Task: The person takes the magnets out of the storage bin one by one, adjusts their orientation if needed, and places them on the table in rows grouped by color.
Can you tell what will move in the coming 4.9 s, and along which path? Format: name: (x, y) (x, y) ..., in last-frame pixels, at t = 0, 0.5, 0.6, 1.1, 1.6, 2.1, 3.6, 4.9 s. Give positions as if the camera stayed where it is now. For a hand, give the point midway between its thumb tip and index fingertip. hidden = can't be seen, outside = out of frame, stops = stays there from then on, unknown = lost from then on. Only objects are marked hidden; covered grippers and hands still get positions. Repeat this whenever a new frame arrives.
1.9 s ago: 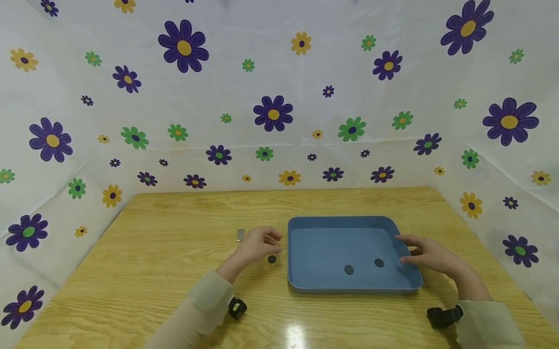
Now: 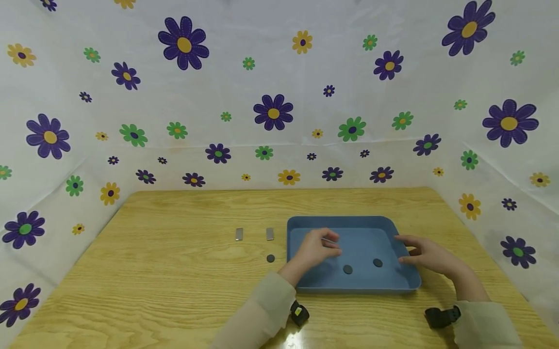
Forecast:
left hand: (341, 243) (345, 245) (346, 246) (345, 255) (345, 263) (347, 266) (347, 272) (348, 271)

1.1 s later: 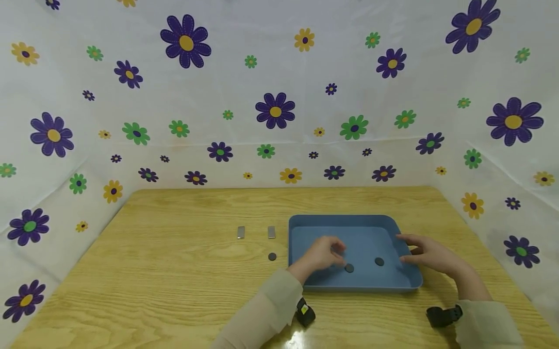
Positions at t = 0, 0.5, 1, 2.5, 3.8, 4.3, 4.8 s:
round dark magnet: (348, 268) (348, 268) (348, 268) (346, 269) (349, 271) (354, 252) (338, 234)
left hand: (346, 254) (347, 261) (348, 265) (349, 270) (349, 270) (355, 252) (340, 234)

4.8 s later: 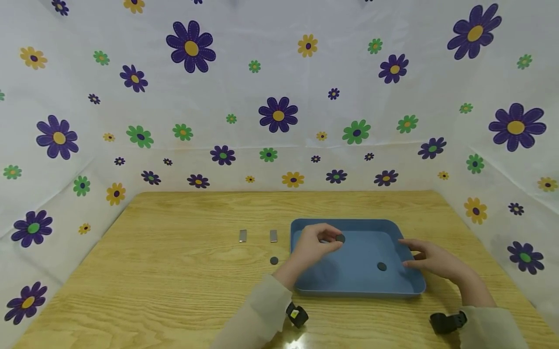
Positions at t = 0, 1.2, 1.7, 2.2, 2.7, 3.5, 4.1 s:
round dark magnet: (341, 238) (263, 240) (256, 253) (254, 257) stops
left hand: (342, 238) (268, 240) (260, 251) (258, 257) (257, 258) (268, 246) (292, 237)

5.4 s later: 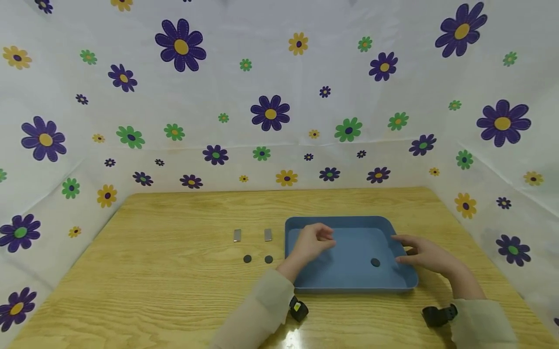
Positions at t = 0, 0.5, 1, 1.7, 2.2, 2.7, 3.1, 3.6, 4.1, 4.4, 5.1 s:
left hand: (335, 236) (347, 239) (358, 247) (372, 249) (375, 255) (377, 262) (380, 268) (377, 266) (378, 266) (371, 266) (366, 265)

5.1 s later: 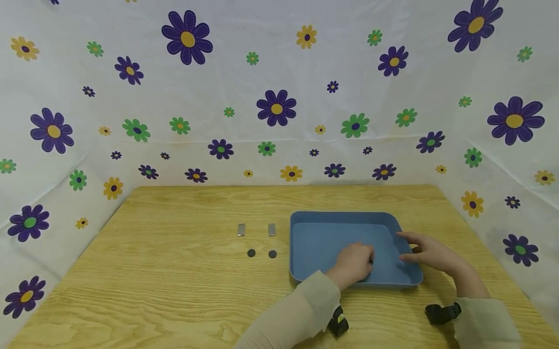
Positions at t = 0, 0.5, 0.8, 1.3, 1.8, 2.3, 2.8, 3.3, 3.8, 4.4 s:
round dark magnet: (371, 261) (371, 261) hidden hidden hidden (370, 258) (377, 246) (340, 233) (292, 234) (242, 241)
left hand: (370, 262) (372, 260) (368, 256) (366, 258) (367, 259) (374, 257) (382, 245) (345, 232) (296, 232) (247, 239)

